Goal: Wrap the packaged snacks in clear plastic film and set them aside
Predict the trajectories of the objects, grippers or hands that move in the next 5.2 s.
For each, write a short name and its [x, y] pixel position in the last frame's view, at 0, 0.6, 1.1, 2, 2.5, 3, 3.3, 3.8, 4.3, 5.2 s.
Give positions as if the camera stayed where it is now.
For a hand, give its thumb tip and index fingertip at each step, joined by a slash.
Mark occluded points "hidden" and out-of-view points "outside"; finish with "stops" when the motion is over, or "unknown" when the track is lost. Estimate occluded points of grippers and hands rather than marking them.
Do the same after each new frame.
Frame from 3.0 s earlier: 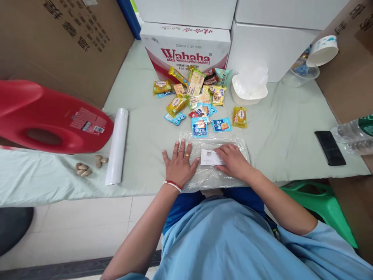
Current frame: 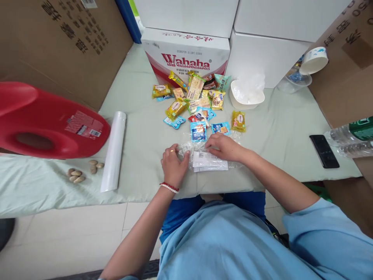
white snack packets: [210, 161] [207, 163] [211, 161] [211, 161] [213, 161] [218, 162] [209, 156] [211, 157] [215, 159] [216, 160]
clear plastic film sheet: [209, 156] [212, 154] [210, 157] [209, 158] [207, 156] [212, 157] [211, 156] [212, 159] [217, 160] [215, 163]
left hand: [187, 152]/[180, 147] [177, 156]/[180, 153] [177, 162]/[179, 153] [186, 154]/[182, 150] [204, 171]/[207, 163] [210, 163]/[216, 157] [197, 159]/[195, 151] [191, 153]/[186, 152] [206, 156]/[211, 159] [212, 164]/[210, 158]
right hand: [208, 149]/[207, 149] [209, 163]/[203, 157] [211, 143]/[209, 143] [212, 146]/[207, 143] [211, 143]/[213, 139] [213, 144]/[211, 143] [210, 171]/[199, 163] [209, 174]/[199, 169] [211, 178]/[207, 177] [217, 163]/[220, 165]

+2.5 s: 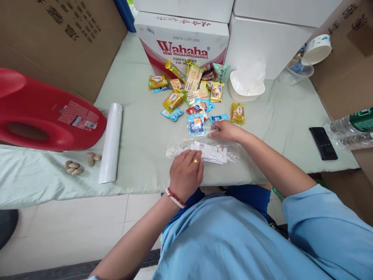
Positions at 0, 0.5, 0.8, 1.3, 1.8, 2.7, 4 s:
white snack packets: [210, 152] [216, 154] [207, 148] [209, 150] [213, 151] [213, 152] [220, 141]
clear plastic film sheet: [205, 149] [210, 149] [209, 149] [210, 152] [214, 153] [213, 155] [220, 142]
left hand: [201, 163]/[204, 154] [208, 155]/[214, 150] [194, 151]/[193, 144] [189, 145]/[183, 145] [204, 148]/[209, 151] [210, 156]/[208, 150] [207, 150]/[204, 143]
right hand: [209, 135]/[211, 132] [211, 136]/[209, 136] [208, 163]/[197, 156] [207, 167]/[197, 161] [209, 169]/[205, 169] [215, 155]/[218, 157] [224, 138]/[223, 136]

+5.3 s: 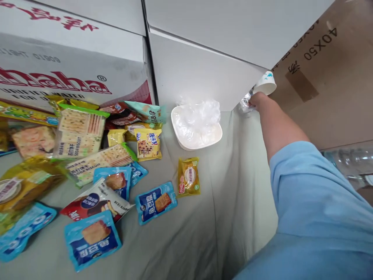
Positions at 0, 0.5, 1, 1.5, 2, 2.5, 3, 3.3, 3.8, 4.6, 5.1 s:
clear plastic film sheet: [197, 121] [197, 121] [200, 119] [159, 229] outside outside outside outside outside outside outside
right hand: [245, 90]/[244, 94] [251, 86]/[247, 90] [191, 123]/[191, 114] outside/[171, 264] outside outside/[173, 264] outside/[202, 256] outside outside outside outside

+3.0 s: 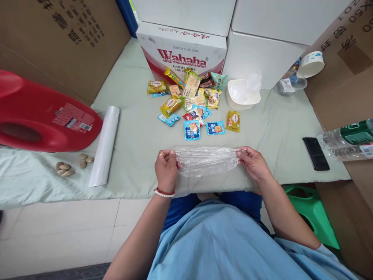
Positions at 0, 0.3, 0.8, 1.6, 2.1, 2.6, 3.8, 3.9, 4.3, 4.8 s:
clear plastic film sheet: [207, 161] [208, 167] [209, 169] [212, 166] [209, 166] [203, 165] stops
green-edged cracker packets: [192, 85] [192, 85] [192, 85] [192, 85] [192, 85] [192, 85] [195, 96] [193, 98] [192, 104] [208, 105]
left hand: [176, 150]/[173, 155] [179, 149]/[177, 154] [186, 168]/[176, 157] [206, 160]/[208, 148] [197, 173]/[193, 159] [188, 162]/[188, 150] [189, 163]/[183, 148] stops
right hand: [237, 153]/[237, 152] [225, 160]/[223, 154] [220, 151]/[221, 153] [220, 174]/[216, 165] [198, 175]/[193, 162] [202, 168]/[197, 158] [184, 77]/[195, 81] [184, 87]/[192, 86] [191, 109]/[195, 98] [208, 114]/[207, 104]

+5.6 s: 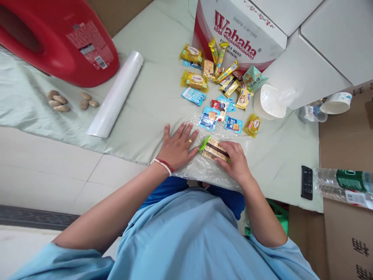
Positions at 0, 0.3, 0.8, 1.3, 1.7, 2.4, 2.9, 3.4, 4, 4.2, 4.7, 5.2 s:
clear plastic film sheet: [211, 162] [211, 162] [210, 162] [210, 162] [211, 157] [214, 146] [213, 145] [213, 144] [214, 143] [210, 146] [206, 147] [211, 149]
left hand: [199, 147]/[199, 132] [199, 147]/[199, 132] [197, 145]/[199, 132] [196, 144]/[199, 131] [183, 150]/[195, 151] [188, 140]/[185, 144] [169, 115]/[166, 112] [200, 134]/[200, 136] [203, 134]/[201, 106] [200, 134]/[201, 129] [176, 126]/[181, 128] [191, 146]/[188, 146]
right hand: [215, 157]/[216, 144] [216, 160]/[216, 147] [211, 157]/[212, 143] [217, 159]/[218, 144] [221, 185]/[215, 179] [235, 148]/[233, 141] [246, 140]/[243, 137] [221, 132]/[224, 121] [222, 131]/[220, 133] [216, 150]/[207, 146] [216, 156]/[203, 151] [214, 160]/[206, 157]

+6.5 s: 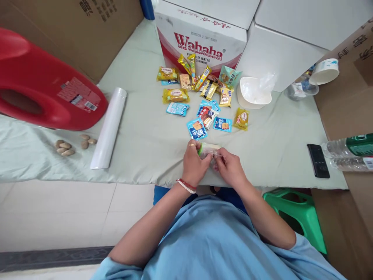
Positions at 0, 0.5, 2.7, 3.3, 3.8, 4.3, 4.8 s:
clear plastic film sheet: [212, 154] [214, 149] hidden [297, 85] stops
green-edged cracker packets: [210, 152] [214, 148] hidden [297, 83] stops
clear plastic film sheet: hidden hidden [273, 69] [215, 160] [221, 159] [203, 149] [204, 155]
left hand: [209, 153]/[204, 150] [207, 160]/[203, 155] [171, 160]/[169, 157] [211, 161]/[203, 156] [217, 172]/[212, 167] [193, 146]/[191, 150] [194, 152]/[190, 152]
right hand: [214, 157]/[212, 160] [218, 156]/[215, 150] [284, 66]/[283, 71] [228, 160]/[230, 162] [228, 158]/[223, 162] [225, 150]/[226, 152] [213, 151]/[215, 152]

